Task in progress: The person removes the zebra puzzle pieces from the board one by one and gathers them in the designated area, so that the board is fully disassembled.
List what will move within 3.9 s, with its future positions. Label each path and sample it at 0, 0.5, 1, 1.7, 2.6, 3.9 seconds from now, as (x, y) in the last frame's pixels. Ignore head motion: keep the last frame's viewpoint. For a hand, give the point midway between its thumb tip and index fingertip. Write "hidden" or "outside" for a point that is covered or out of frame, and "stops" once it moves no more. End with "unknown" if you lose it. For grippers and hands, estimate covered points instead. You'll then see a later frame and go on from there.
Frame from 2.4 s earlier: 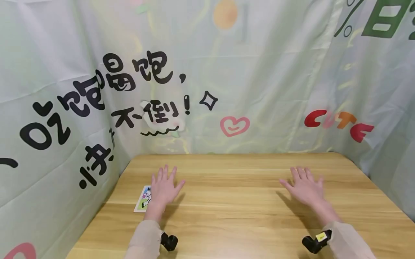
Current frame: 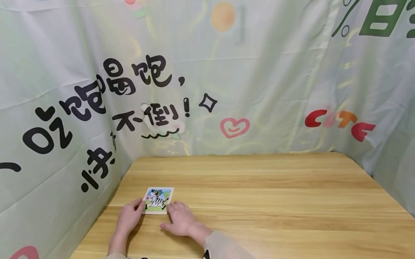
zebra puzzle board: (158, 201) (173, 199) (198, 199) (230, 207) (239, 214) (238, 213)
blue zebra head puzzle piece: (152, 193) (167, 191) (189, 192) (220, 199) (228, 204) (226, 204)
zebra mane puzzle piece: (160, 193) (175, 191) (197, 191) (229, 198) (237, 204) hidden
green tree and sky puzzle piece: (167, 194) (182, 191) (205, 191) (237, 198) (246, 204) hidden
pink zebra nose puzzle piece: (150, 199) (165, 198) (188, 198) (219, 205) (228, 212) (227, 210)
left hand: (144, 201) (162, 201) (189, 204) (219, 214) (231, 223) (243, 240)
right hand: (166, 217) (184, 212) (212, 209) (248, 220) (259, 221) (230, 203)

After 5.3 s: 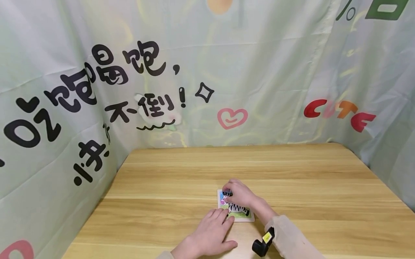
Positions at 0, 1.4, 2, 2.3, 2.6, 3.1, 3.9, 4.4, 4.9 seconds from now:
blue zebra head puzzle piece: (224, 195) (225, 190) (252, 180) (268, 190) stops
right hand: (227, 197) (228, 189) (257, 178) (271, 187) (271, 189) (269, 194) (246, 188) (236, 195) (235, 197)

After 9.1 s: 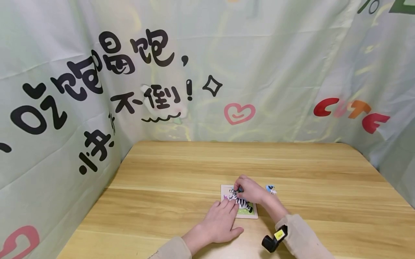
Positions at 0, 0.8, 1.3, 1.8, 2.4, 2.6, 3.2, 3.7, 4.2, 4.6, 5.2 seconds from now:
zebra mane puzzle piece: (238, 190) (238, 191) (245, 187) (276, 184) (288, 188) stops
right hand: (239, 194) (239, 190) (249, 184) (280, 181) (292, 188) (291, 187) (290, 189) (289, 185) (256, 185) (246, 193) (246, 193)

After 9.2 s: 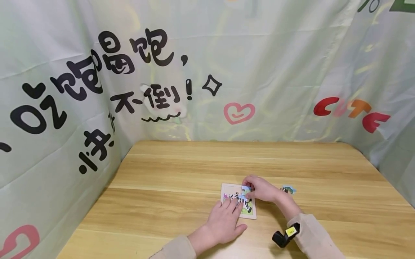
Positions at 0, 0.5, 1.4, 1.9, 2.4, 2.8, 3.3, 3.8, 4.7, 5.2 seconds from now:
green tree and sky puzzle piece: (246, 190) (245, 191) (305, 187) (308, 192) stops
right hand: (248, 193) (247, 192) (306, 184) (312, 191) (306, 185) (257, 189) (241, 197) (234, 199) stops

